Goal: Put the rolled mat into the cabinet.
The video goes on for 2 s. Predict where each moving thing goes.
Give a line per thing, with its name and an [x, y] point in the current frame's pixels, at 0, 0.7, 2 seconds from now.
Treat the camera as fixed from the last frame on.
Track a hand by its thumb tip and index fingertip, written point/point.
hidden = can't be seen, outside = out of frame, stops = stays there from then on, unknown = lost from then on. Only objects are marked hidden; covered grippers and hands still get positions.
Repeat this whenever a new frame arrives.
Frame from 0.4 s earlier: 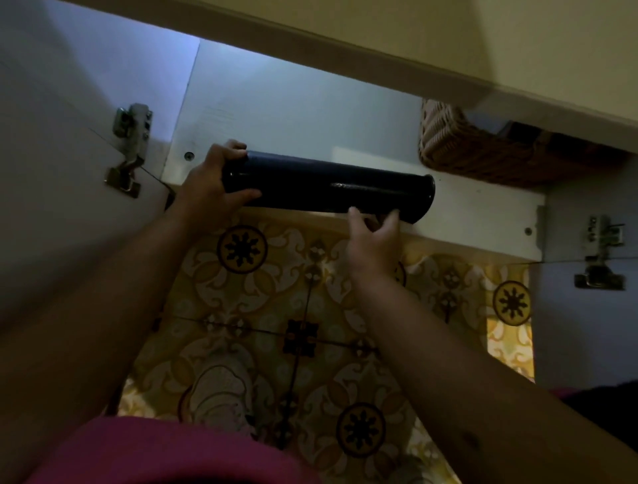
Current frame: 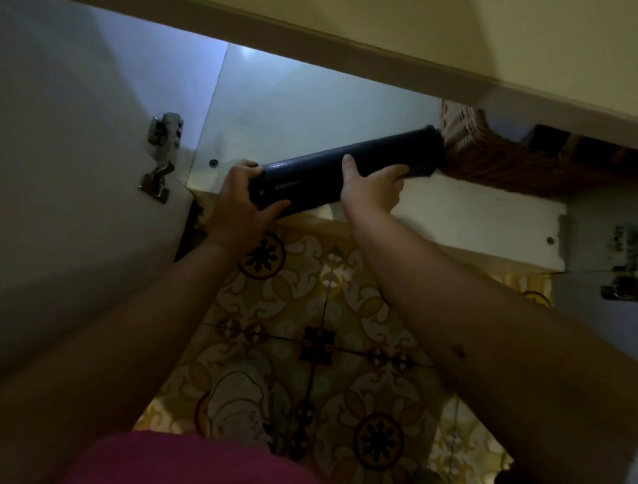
black rolled mat: [346, 172] [316, 132] [275, 103]
left hand: [284, 203]/[259, 170] [282, 205]/[250, 178] [275, 170]/[240, 130]
right hand: [348, 154]/[404, 163] [282, 137]/[343, 113] [277, 164]/[301, 124]

